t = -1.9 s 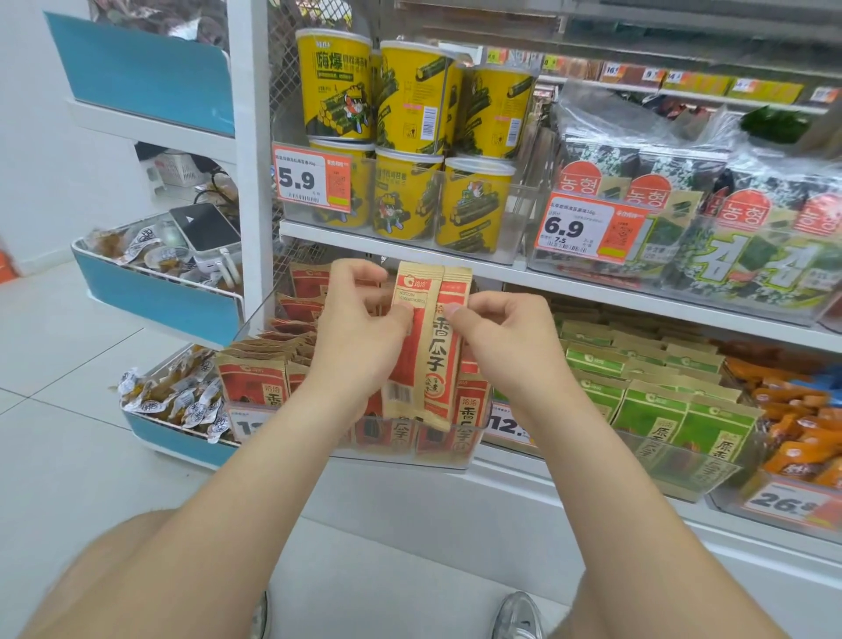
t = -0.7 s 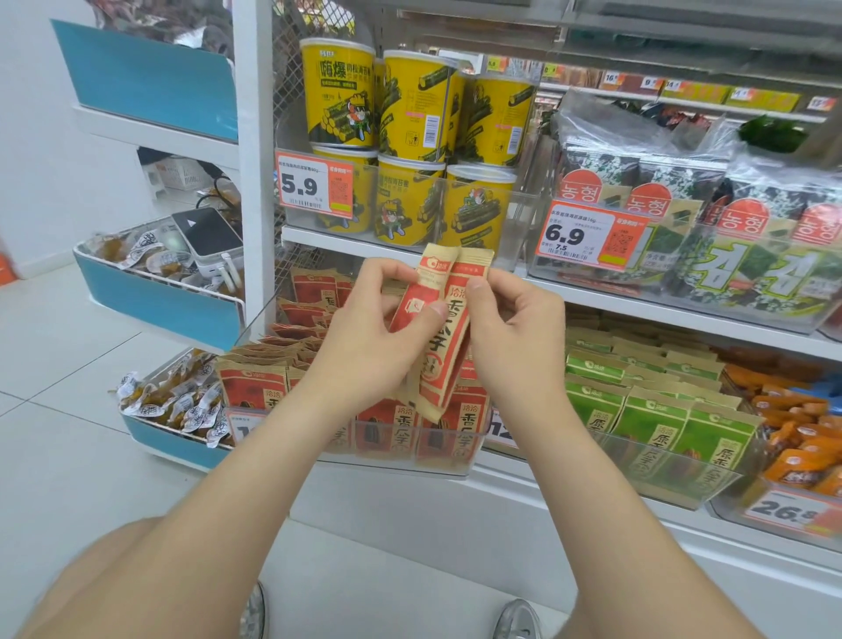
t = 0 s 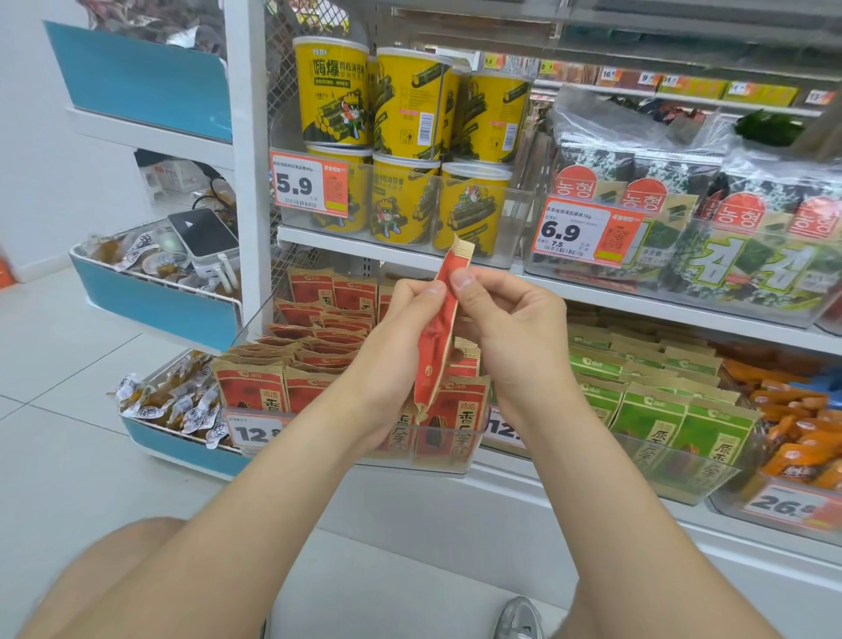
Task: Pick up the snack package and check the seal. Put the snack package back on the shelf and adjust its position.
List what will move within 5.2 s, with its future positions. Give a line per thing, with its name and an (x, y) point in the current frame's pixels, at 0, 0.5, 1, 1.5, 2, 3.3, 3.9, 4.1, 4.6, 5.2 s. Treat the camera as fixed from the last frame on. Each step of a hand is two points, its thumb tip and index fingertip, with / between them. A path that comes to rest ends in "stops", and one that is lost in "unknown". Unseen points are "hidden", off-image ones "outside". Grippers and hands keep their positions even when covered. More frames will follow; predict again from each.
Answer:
red and tan sunflower seed packet: (438, 329) (400, 292) (415, 301) (424, 283) (417, 313) (417, 340) (426, 290) (422, 296) (392, 327) (385, 339)
left hand: (445, 280)/(448, 314) (389, 255)/(398, 265) (443, 320)/(432, 272) (440, 321)/(440, 275) (383, 267)/(427, 284) (412, 287)/(411, 272) (396, 309)/(409, 284) (353, 308)/(353, 273) (367, 353)/(373, 369) (382, 356)/(377, 349)
right hand: (456, 280)/(451, 282) (406, 330)/(414, 313) (438, 312)/(441, 308) (447, 300)/(459, 298) (436, 339)/(424, 338) (446, 300)/(433, 274) (441, 294)/(449, 281) (446, 288)/(445, 284) (410, 316)/(397, 313) (400, 332)/(389, 323)

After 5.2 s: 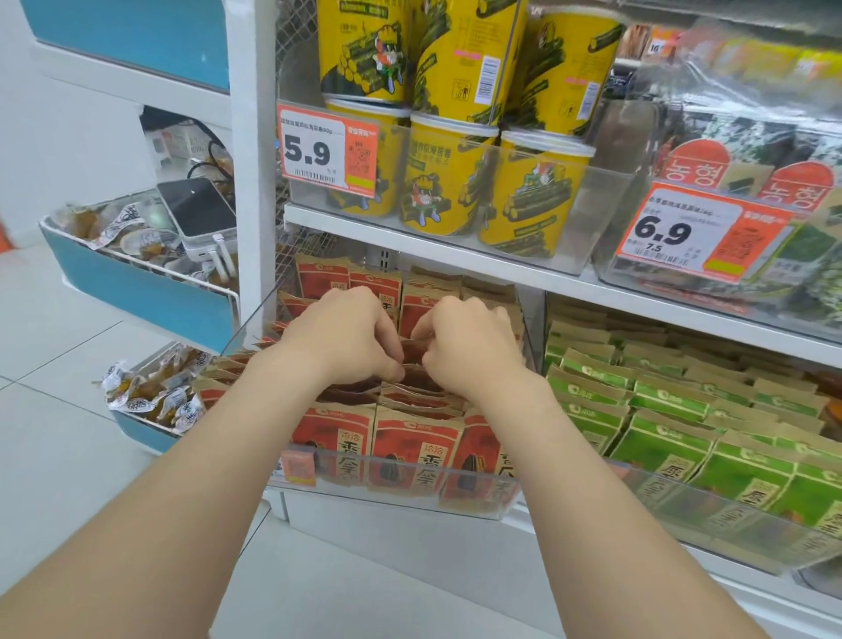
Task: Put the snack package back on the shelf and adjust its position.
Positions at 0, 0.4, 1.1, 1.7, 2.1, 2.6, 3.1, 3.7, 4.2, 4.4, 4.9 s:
red and tan sunflower seed packet: (413, 353) (417, 342) (418, 320) (418, 304) hidden hidden hidden hidden hidden hidden hidden
red and tan sunflower seed packet: hidden hidden hidden (411, 342) (483, 280) (506, 334) (476, 338) (450, 260) (466, 266) (471, 268) (482, 282)
left hand: (408, 374)/(403, 366) (415, 342)/(406, 352) (419, 357)/(422, 356) (388, 341)/(396, 354) (445, 313)/(454, 262) (508, 309)/(521, 295) (475, 279)/(491, 268) (450, 315)/(447, 250) (451, 331)/(459, 257) (455, 332)/(459, 260) (451, 311)/(471, 291)
right hand: (431, 343)/(416, 330) (440, 327)/(420, 322) (443, 326)/(429, 285) (441, 338)/(430, 324) (521, 275)/(523, 265) (542, 285)/(525, 276) (503, 304)/(495, 295) (471, 313)/(458, 322) (492, 309)/(475, 323) (496, 309)/(476, 325) (450, 337)/(498, 287)

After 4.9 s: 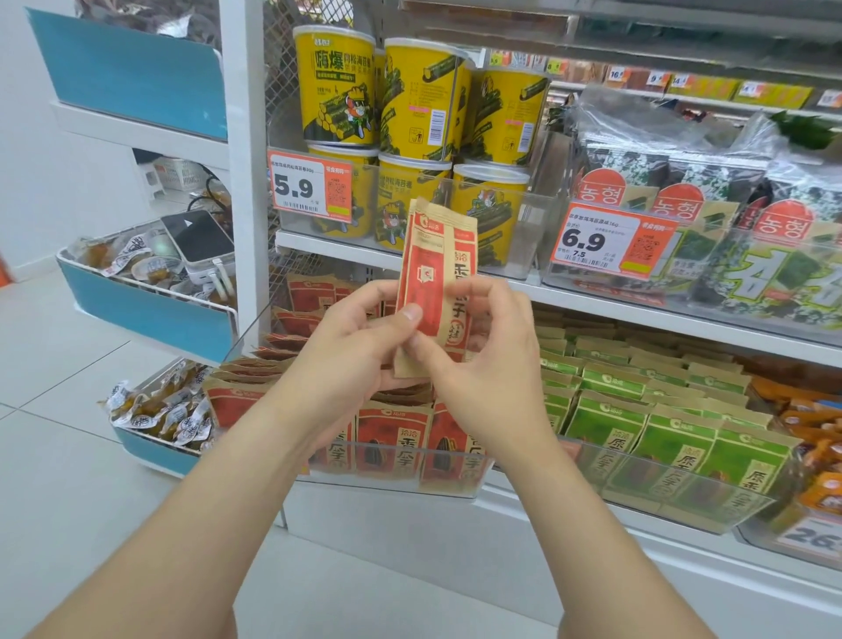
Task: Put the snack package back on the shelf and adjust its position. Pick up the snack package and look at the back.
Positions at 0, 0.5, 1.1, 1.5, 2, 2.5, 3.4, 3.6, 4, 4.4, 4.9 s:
red and tan sunflower seed packet: (435, 287) (425, 296) (411, 278) (420, 296) (425, 291) (431, 298) (412, 333) (429, 328) (429, 329) (433, 343) (426, 349)
left hand: (412, 311)/(428, 295) (396, 304)/(423, 313) (384, 287)/(410, 313) (395, 304)/(422, 333) (420, 344)/(419, 299) (444, 329)/(436, 309) (413, 300)/(418, 282) (397, 290)/(427, 289) (401, 289)/(417, 276) (446, 303)/(423, 268) (415, 292)/(420, 289)
right hand: (412, 332)/(449, 291) (448, 311)/(444, 339) (440, 329)/(435, 347) (441, 332)/(442, 351) (453, 317)/(437, 320) (449, 317)/(439, 335) (434, 351)/(425, 317) (455, 302)/(444, 300) (460, 303)/(451, 296) (469, 293)/(461, 339) (459, 290)/(430, 311)

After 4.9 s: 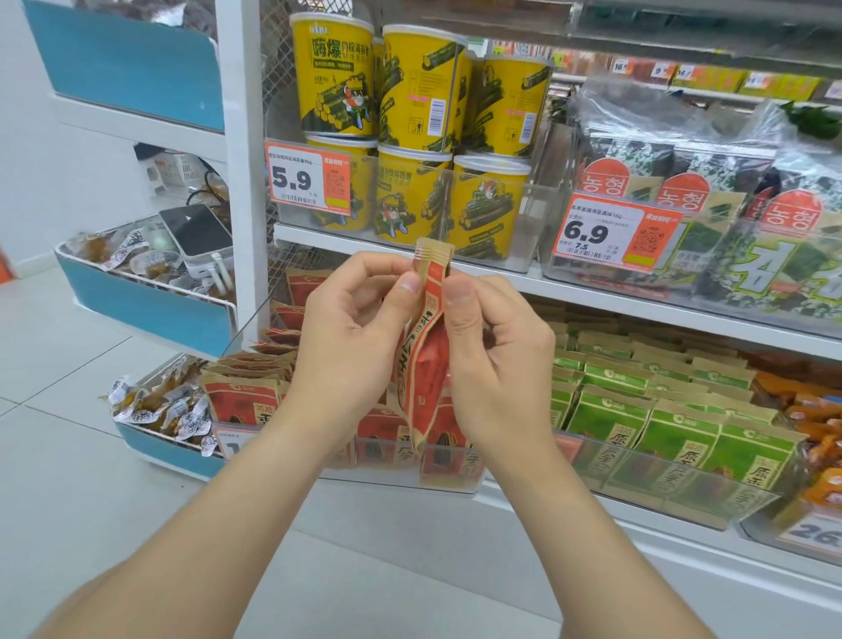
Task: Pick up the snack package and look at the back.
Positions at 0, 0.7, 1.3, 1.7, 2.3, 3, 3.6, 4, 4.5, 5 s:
red and tan sunflower seed packet: (425, 343) (419, 346) (377, 319) (432, 296) (419, 284) (437, 348) (434, 320) (408, 313) (405, 337) (391, 312)
left hand: (414, 284)/(419, 281) (442, 294)/(434, 296) (358, 243)/(378, 257) (429, 330)/(434, 272) (406, 325)/(428, 275) (394, 315)/(432, 309) (404, 286)/(407, 285) (385, 343)/(384, 330) (393, 342)/(387, 323) (402, 348)/(382, 342)
right hand: (459, 281)/(429, 304) (448, 290)/(429, 288) (381, 354)/(399, 323) (449, 290)/(439, 334) (441, 289)/(441, 300) (454, 309)/(458, 331) (429, 320)/(440, 302) (425, 309)/(426, 284) (433, 328)/(408, 311) (405, 320)/(398, 301)

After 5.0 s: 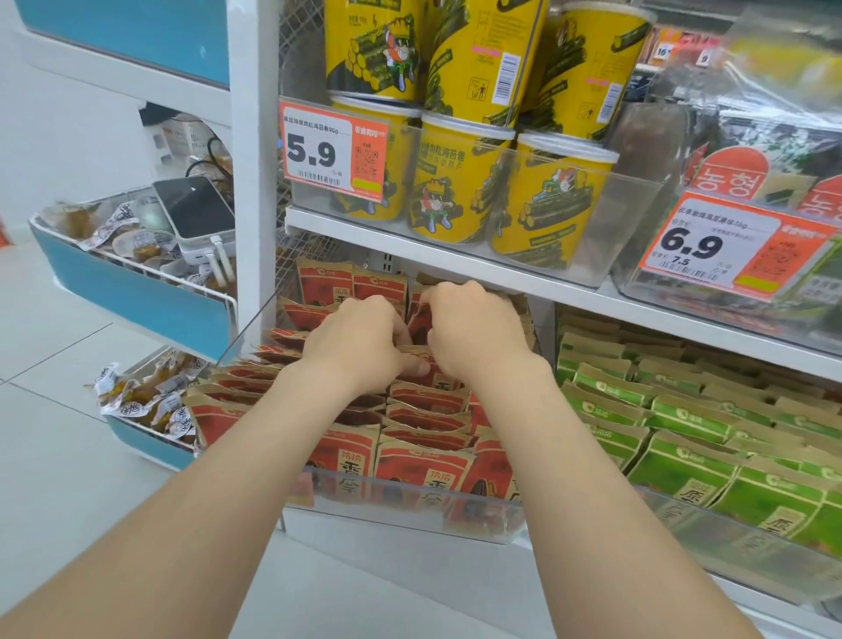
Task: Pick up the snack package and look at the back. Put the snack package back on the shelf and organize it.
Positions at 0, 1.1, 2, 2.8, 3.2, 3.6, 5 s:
red and tan sunflower seed packet: (420, 320) (426, 300) hidden hidden hidden hidden hidden
red and tan sunflower seed packet: hidden (423, 332) (508, 319) (514, 378) (511, 367) (437, 327) (465, 284)
left hand: (432, 365)/(407, 356) (414, 361)/(429, 341) (445, 314)/(449, 258) (524, 289)/(526, 303) (485, 287)/(495, 337) (394, 241)/(428, 278) (420, 299)/(468, 286)
right hand: (437, 331)/(429, 307) (442, 334)/(442, 305) (581, 286)/(571, 256) (548, 309)/(527, 311) (541, 303)/(522, 314) (447, 393)/(429, 288) (515, 324)/(493, 328)

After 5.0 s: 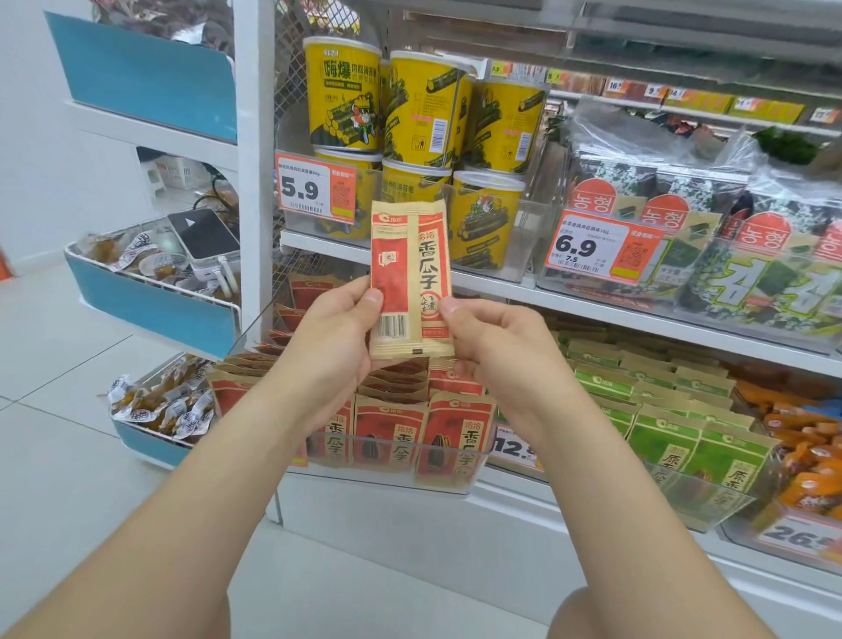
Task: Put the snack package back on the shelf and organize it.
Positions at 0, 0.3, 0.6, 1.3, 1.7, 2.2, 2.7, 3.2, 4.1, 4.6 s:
red and tan sunflower seed packet: (410, 279) (418, 283) (417, 286) (421, 287) (425, 305) (426, 315) (419, 319) (401, 349) (420, 356) (415, 342)
left hand: (379, 291)/(414, 281) (385, 292)/(416, 301) (385, 292)/(415, 302) (444, 339)/(441, 301) (414, 338)/(434, 313) (427, 352)/(439, 325) (418, 355)/(432, 325) (417, 294)/(417, 294) (432, 288)/(407, 298) (403, 274)/(405, 282)
right hand: (445, 305)/(433, 311) (448, 307)/(450, 312) (447, 311)/(446, 315) (442, 315)/(426, 322) (432, 299)/(428, 315) (433, 301)/(429, 332) (428, 306)/(428, 339) (423, 337)/(402, 312) (434, 303)/(424, 303) (424, 320)/(420, 313)

